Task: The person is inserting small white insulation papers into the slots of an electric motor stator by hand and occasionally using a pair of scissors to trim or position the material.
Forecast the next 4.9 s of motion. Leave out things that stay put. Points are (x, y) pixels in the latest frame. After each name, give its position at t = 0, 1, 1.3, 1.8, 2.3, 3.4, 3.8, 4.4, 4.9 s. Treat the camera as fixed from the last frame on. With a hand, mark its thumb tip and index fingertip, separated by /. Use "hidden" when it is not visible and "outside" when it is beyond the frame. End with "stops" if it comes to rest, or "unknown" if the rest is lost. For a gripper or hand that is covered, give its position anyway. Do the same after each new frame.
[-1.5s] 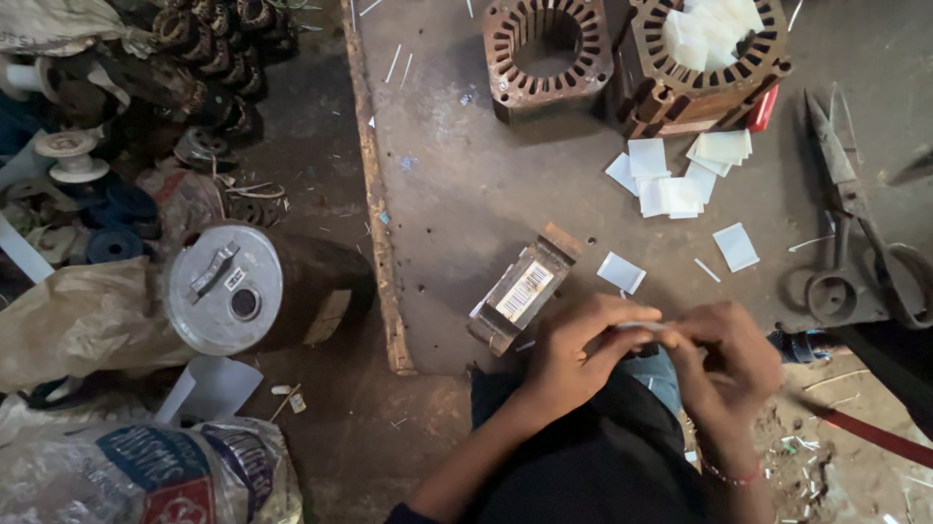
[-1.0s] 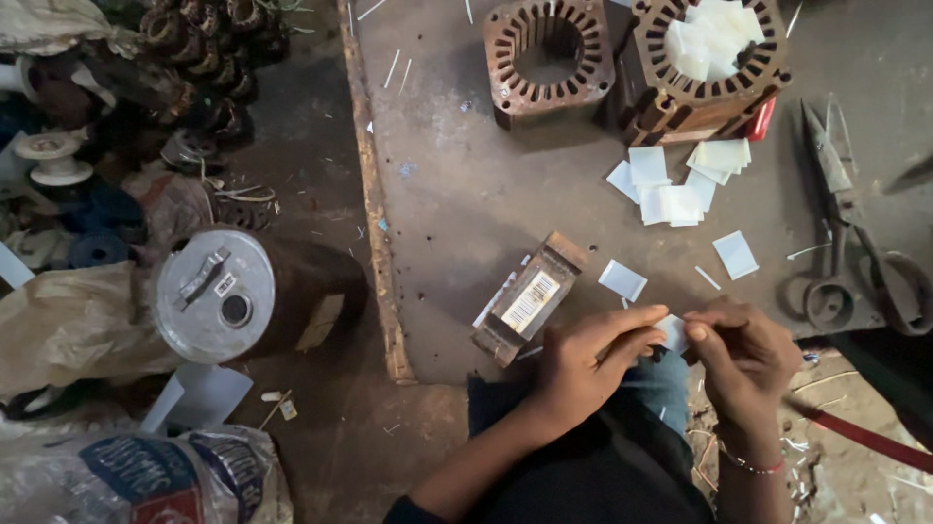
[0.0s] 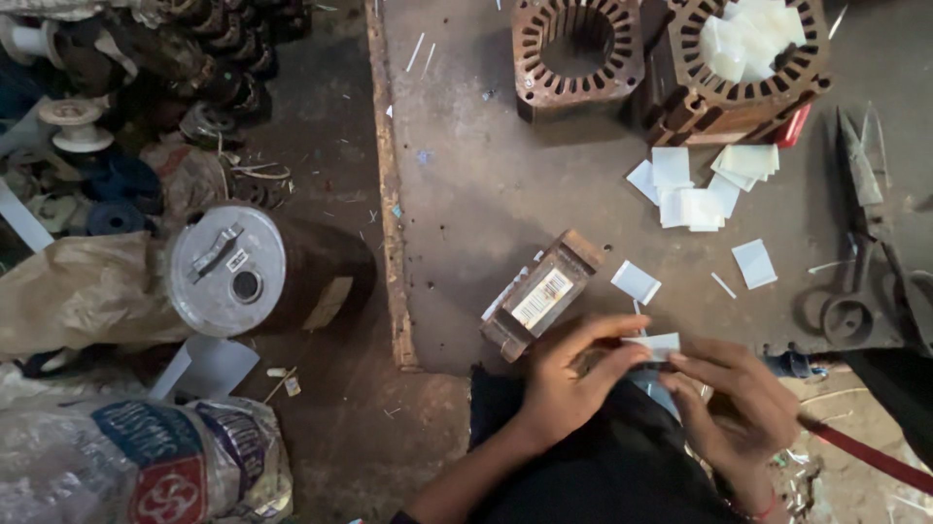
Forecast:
small metal stator with barcode label: (542, 295) (542, 295) (542, 295) (544, 286) (544, 287) (505, 254) stops
white insulation paper: (655, 346) (601, 341) hidden hidden hidden hidden hidden hidden hidden
white insulation paper: (725, 194) (725, 194) (725, 194) (725, 194) (725, 194) (725, 194) (728, 192) (701, 264) (697, 260)
left hand: (646, 354)/(647, 322) (553, 420)/(537, 399) (473, 231)/(485, 219) (517, 240)/(533, 230) (525, 252)/(538, 236) (512, 239)/(497, 256) (461, 331)/(456, 325) (609, 333)/(606, 316) (690, 289)/(691, 280)
right hand: (667, 366)/(687, 348) (605, 350)/(620, 326) (604, 307)/(587, 292) (586, 309)/(595, 300) (582, 285)/(602, 282) (713, 281)/(717, 278) (752, 239)/(741, 227) (727, 287)/(718, 283) (862, 348)/(874, 328)

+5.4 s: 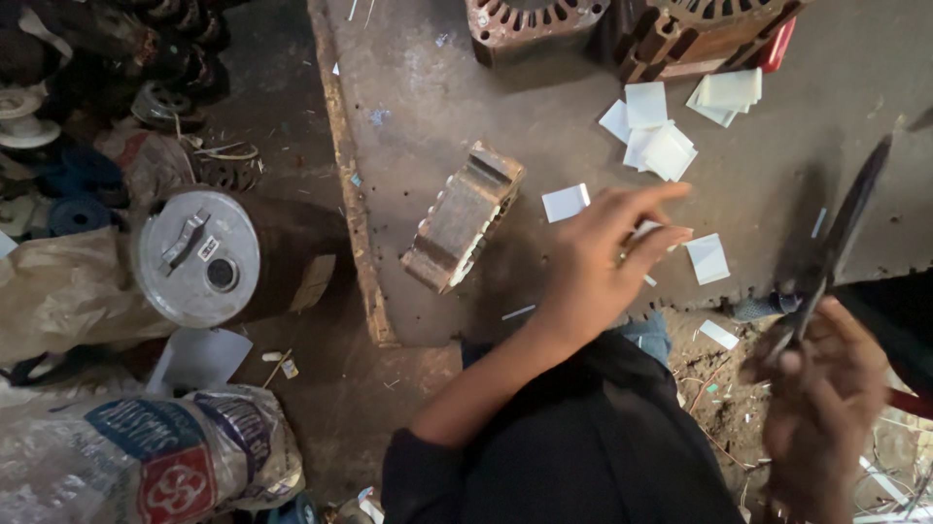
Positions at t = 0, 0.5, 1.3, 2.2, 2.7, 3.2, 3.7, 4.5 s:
large metal scissors: (825, 274) (670, 343) (659, 340) (687, 343) (656, 342) (660, 340) (664, 328) (801, 194)
white insulation paper: (646, 230) (608, 222) (621, 234) (584, 225) (613, 238) (628, 242) (625, 243) (619, 305)
left hand: (672, 236)/(673, 205) (591, 215)/(616, 191) (616, 243)/(628, 219) (588, 230)/(582, 203) (608, 243)/(621, 219) (627, 251)/(638, 224) (624, 242)/(641, 225) (623, 311)/(627, 278)
right hand: (787, 354)/(802, 312) (711, 437)/(676, 313) (664, 405)/(653, 324) (687, 425)/(714, 328) (679, 419)/(660, 332) (672, 413)/(682, 310) (654, 398)/(681, 301) (650, 306)/(662, 302)

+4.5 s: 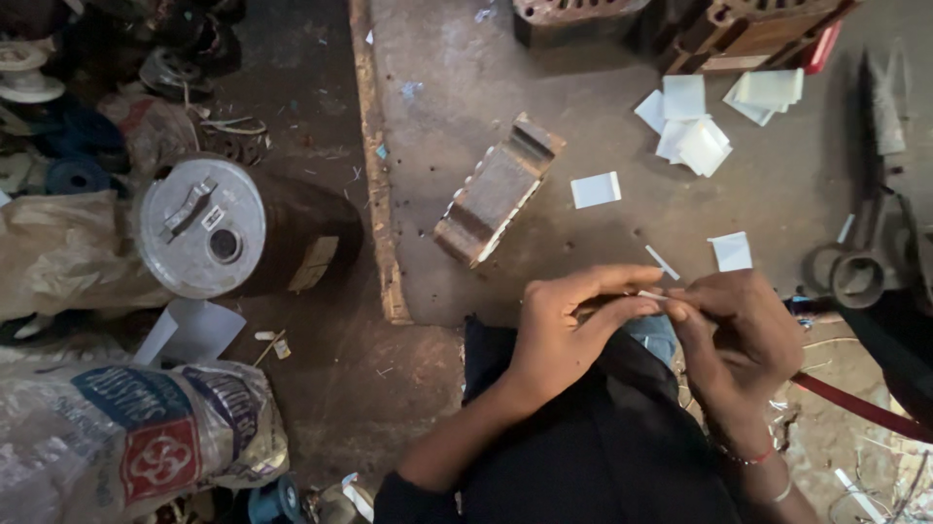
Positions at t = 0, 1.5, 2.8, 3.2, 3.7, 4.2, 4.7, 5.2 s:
large metal scissors: (889, 172) (889, 172) (889, 172) (889, 172) (884, 185) (840, 262) (681, 356) (677, 349)
white insulation paper: (652, 295) (509, 244) hidden hidden hidden hidden hidden hidden
white insulation paper: (730, 252) (730, 252) (730, 252) (688, 273) (611, 282) (609, 261) (621, 233) (628, 238)
left hand: (647, 304)/(653, 272) (429, 279)/(413, 243) (512, 235)/(449, 206) (459, 303)/(419, 289) (610, 288)/(614, 259) (591, 260)/(613, 238) (610, 231)/(625, 210) (618, 244)/(634, 222)
right hand: (674, 301)/(686, 298) (526, 250)/(531, 239) (626, 283)/(634, 278) (700, 301)/(690, 294) (857, 256)/(839, 253) (794, 351)/(830, 327) (727, 363)/(671, 398) (704, 448)/(700, 345)

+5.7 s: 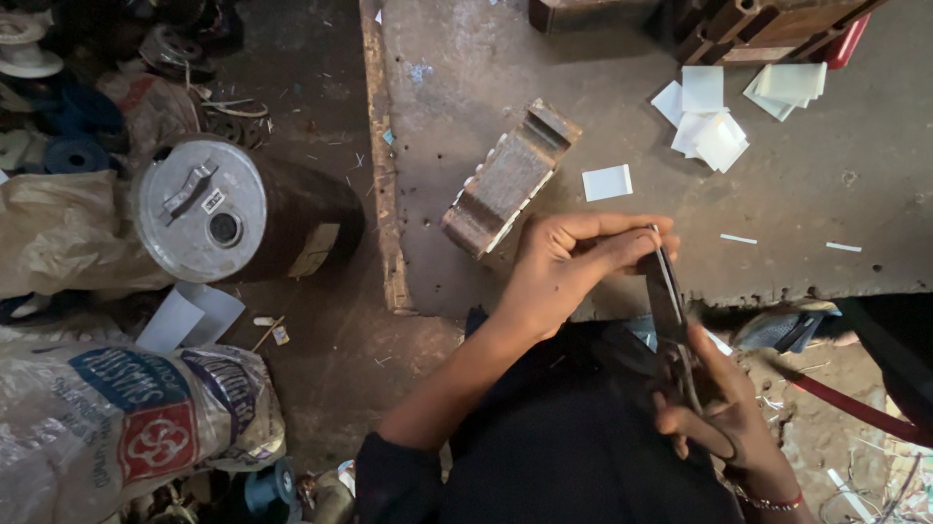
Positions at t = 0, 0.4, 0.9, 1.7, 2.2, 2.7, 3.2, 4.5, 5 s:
right hand: (663, 424)/(694, 323) (692, 430)/(704, 328) (675, 423)/(708, 329) (658, 405)/(671, 344) (677, 413)/(704, 310) (669, 404)/(672, 331) (684, 412)/(707, 307) (670, 410)/(694, 309) (673, 410)/(705, 314)

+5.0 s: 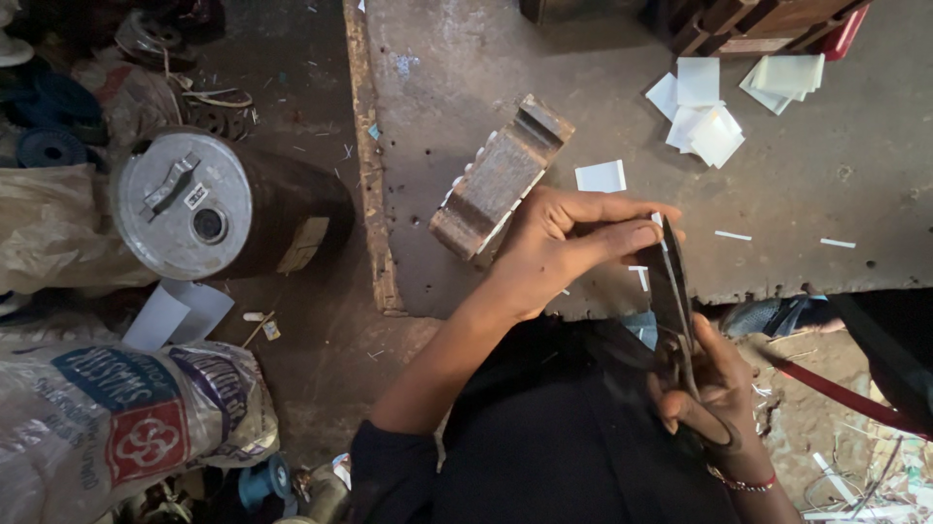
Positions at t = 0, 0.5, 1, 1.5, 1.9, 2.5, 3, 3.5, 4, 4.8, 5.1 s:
large metal scissors: (679, 338) (676, 341) (670, 331) (700, 326) (695, 342) (695, 348) (696, 343) (688, 375) stops
white insulation paper: (656, 227) (654, 231) (651, 221) (627, 220) (625, 223) (611, 225) (601, 227) (631, 240) (643, 245) (655, 256) (664, 255)
left hand: (643, 235)/(666, 212) (642, 238)/(664, 219) (636, 230)/(660, 209) (615, 220)/(636, 191) (610, 221)/(635, 197) (615, 227)/(627, 202) (618, 234)/(624, 206) (620, 235)/(636, 213) (628, 244)/(645, 218) (643, 251)/(663, 227) (647, 255)/(666, 226)
right hand: (668, 410)/(701, 313) (669, 412)/(697, 313) (656, 403)/(676, 302) (678, 388)/(716, 302) (666, 405)/(682, 338) (666, 412)/(688, 353) (688, 430)/(692, 368) (704, 459)/(699, 351) (687, 449)/(700, 351) (685, 442)/(686, 344) (683, 446)/(708, 352)

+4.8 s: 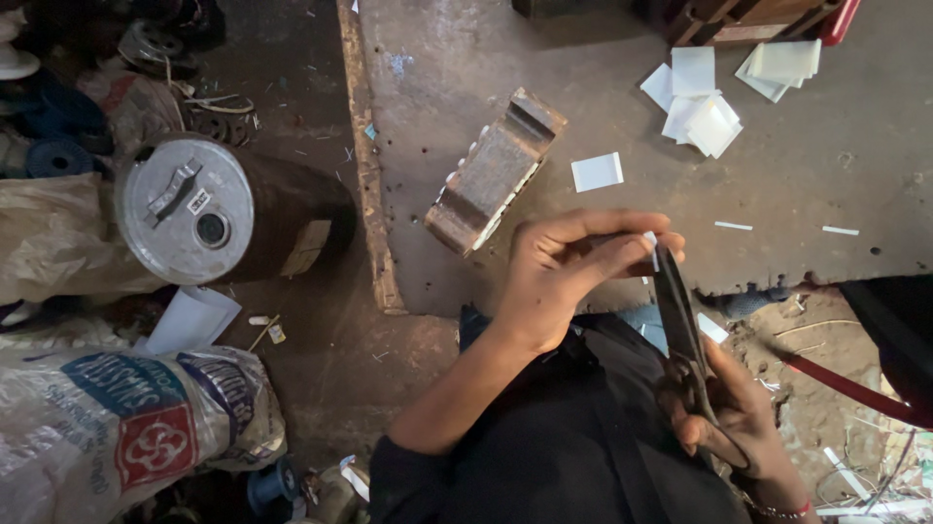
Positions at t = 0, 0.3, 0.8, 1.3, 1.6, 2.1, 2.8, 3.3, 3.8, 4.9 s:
large metal scissors: (690, 361) (690, 363) (691, 356) (717, 364) (683, 350) (686, 358) (681, 345) (901, 176) (855, 172) (855, 172)
white insulation paper: (650, 247) (659, 246) (673, 252) (640, 218) (653, 218) (661, 231) (670, 235) (645, 259) (638, 288) (518, 214)
left hand: (637, 244)/(657, 218) (641, 247)/(660, 218) (655, 254)/(676, 226) (636, 227)/(624, 174) (627, 213)/(654, 199) (643, 236)/(660, 209) (652, 241)/(669, 216) (632, 264)/(631, 266) (611, 292)/(618, 270) (399, 241)/(437, 169)
right hand: (691, 434)/(689, 336) (689, 438)/(711, 343) (663, 417)/(698, 322) (691, 428)/(732, 338) (686, 425)/(697, 324) (679, 428)/(679, 326) (650, 407)/(675, 318) (902, 285)/(903, 246) (662, 286)/(667, 281) (541, 216)/(540, 212)

